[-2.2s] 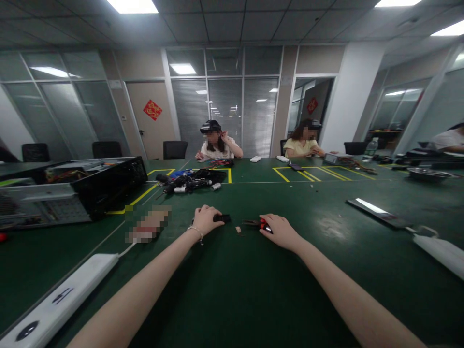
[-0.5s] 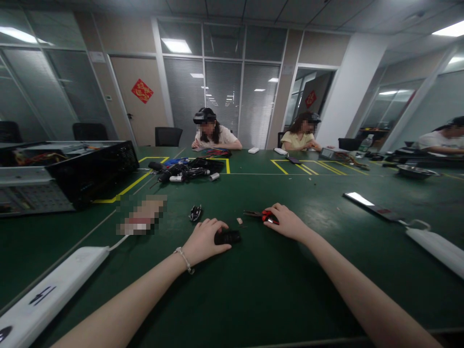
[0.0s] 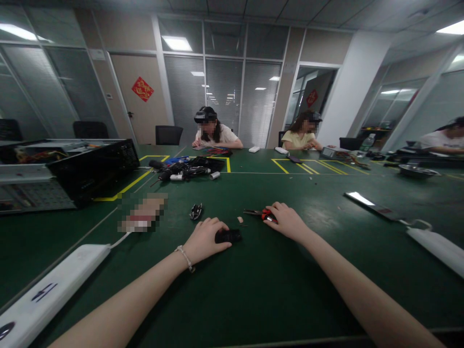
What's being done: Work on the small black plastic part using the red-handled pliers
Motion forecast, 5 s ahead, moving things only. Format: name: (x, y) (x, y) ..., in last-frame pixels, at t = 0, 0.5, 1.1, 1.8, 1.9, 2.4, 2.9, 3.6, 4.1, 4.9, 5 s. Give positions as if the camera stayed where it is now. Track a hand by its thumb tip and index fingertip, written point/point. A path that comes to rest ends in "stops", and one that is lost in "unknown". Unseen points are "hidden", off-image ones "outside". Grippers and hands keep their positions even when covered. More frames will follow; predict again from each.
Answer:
red-handled pliers: (264, 214) (272, 202) (254, 220) (253, 222) (253, 222) (251, 224) (249, 228) stops
right hand: (266, 221)/(266, 210) (273, 209)/(271, 199) (256, 227)/(253, 219) (257, 229)/(253, 219) (256, 229)/(253, 219) (255, 230)/(252, 221) (253, 235)/(250, 225) stops

